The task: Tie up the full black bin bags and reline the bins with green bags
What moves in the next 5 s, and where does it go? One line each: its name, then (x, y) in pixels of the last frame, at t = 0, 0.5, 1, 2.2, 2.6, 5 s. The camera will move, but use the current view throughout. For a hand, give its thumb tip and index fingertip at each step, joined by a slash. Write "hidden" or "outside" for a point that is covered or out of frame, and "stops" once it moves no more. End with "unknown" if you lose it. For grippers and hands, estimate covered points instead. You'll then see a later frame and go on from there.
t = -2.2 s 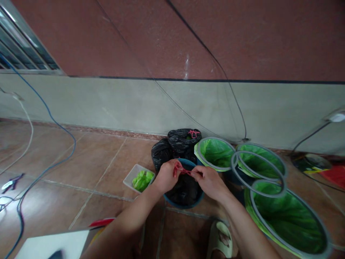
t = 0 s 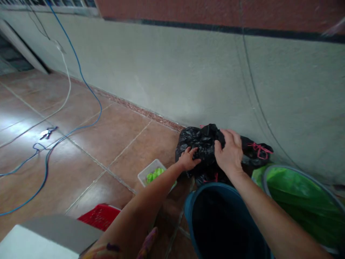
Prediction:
black bin bag with red drawstring: (202, 146) (197, 154) (220, 160) stops
green bin bag: (155, 176) (155, 176) (161, 180) hidden outside outside
left hand: (200, 162)/(196, 148) (178, 163)/(180, 159) (158, 180)/(159, 178) (195, 229)/(201, 243) (162, 181)/(169, 181) unknown
right hand: (216, 141)/(219, 130) (206, 154)/(210, 150) (206, 174)/(204, 166) unknown

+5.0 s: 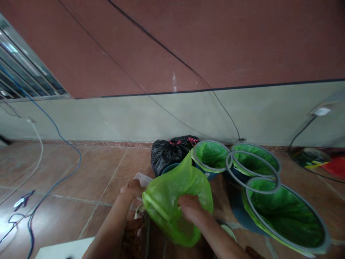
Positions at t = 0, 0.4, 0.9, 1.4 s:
green bin bag: (175, 200) (183, 200) (182, 196) (182, 192)
right hand: (185, 211)/(180, 210) (181, 213)/(178, 214) (202, 191)/(198, 195) (203, 180)/(203, 185)

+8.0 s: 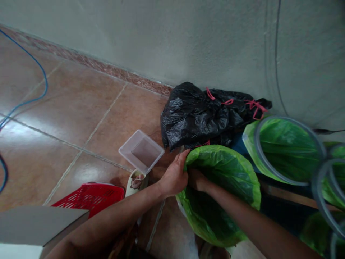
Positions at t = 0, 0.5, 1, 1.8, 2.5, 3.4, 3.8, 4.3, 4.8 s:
green bin bag: (218, 194) (217, 194) (217, 196) (215, 189) (212, 190) (216, 193) stops
grey bin rim ring: (334, 196) (334, 196) (334, 196) (334, 196) (334, 196) outside (210, 186) (206, 180) (205, 180)
left hand: (184, 174)/(191, 149) (188, 220)/(189, 221) (187, 234)/(184, 224) (188, 201)/(190, 201) (189, 185)/(184, 177) (183, 191)/(171, 175) (191, 169)/(192, 164) (181, 166)/(178, 163) (181, 167)/(179, 163)

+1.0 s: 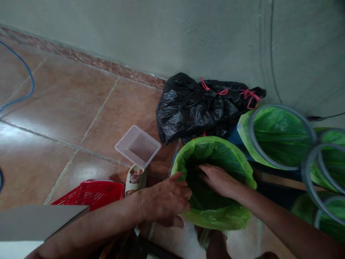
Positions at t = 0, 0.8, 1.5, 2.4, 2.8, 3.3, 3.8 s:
grey bin rim ring: (329, 183) (329, 183) (329, 183) outside (208, 178) (203, 173) (202, 172)
left hand: (184, 222)/(181, 213) (185, 191)/(187, 192) (185, 176)/(180, 169) (178, 182)/(167, 167) (186, 161)/(187, 156) (177, 159)/(175, 156) (177, 159)/(176, 156)

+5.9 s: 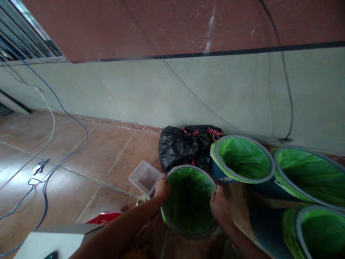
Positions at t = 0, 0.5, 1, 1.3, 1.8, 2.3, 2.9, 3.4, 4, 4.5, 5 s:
green bin bag: (189, 201) (189, 201) (189, 201) (189, 200) (189, 201) (189, 200) (183, 198) (168, 197) (164, 203) (178, 210) (188, 203)
blue plastic bin: (189, 202) (189, 202) (189, 203) (189, 202) (189, 202) (189, 201) (180, 199) (174, 198) (171, 201) (178, 208) (186, 196)
grey bin rim ring: (190, 201) (190, 201) (190, 202) (189, 201) (189, 201) (189, 200) (179, 199) (157, 200) (158, 207) (172, 217) (181, 213)
left hand: (168, 183)/(167, 177) (167, 184)/(167, 180) (166, 185)/(166, 180) (166, 185)/(166, 180) (169, 180)/(166, 180) (169, 180)/(166, 179) (164, 177)/(162, 178) (156, 178)/(153, 179) (153, 181)/(150, 182) (163, 183)/(161, 184) (174, 185)/(177, 180)
right hand: (213, 193)/(214, 188) (213, 192)/(215, 188) (213, 192)/(214, 188) (213, 192)/(215, 188) (213, 192)/(217, 191) (212, 191)/(217, 190) (204, 187)/(211, 184) (195, 193)/(193, 187) (188, 199)/(187, 201) (196, 187)/(194, 191) (208, 190)/(201, 193)

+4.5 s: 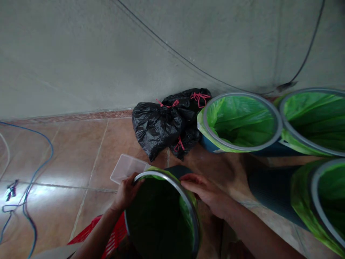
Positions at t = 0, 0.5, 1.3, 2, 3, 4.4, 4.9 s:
green bin bag: (162, 214) (172, 206) (181, 201) (184, 214) (194, 213) (186, 191) (185, 189)
blue plastic bin: (166, 204) (172, 188) (183, 192) (187, 200) (196, 208) (185, 192) (185, 192)
grey bin rim ring: (161, 215) (170, 210) (181, 204) (184, 218) (195, 217) (185, 190) (185, 190)
left hand: (143, 179)/(142, 180) (152, 183)/(156, 175) (152, 178)/(153, 175) (158, 179)/(161, 173) (164, 183)/(164, 180) (174, 179)/(168, 161) (175, 211)/(170, 206)
right hand: (180, 181)/(180, 183) (197, 179)/(190, 182) (207, 166)/(200, 171) (193, 182)/(196, 190) (202, 173)/(202, 181) (188, 171)/(191, 157) (189, 206)/(186, 204)

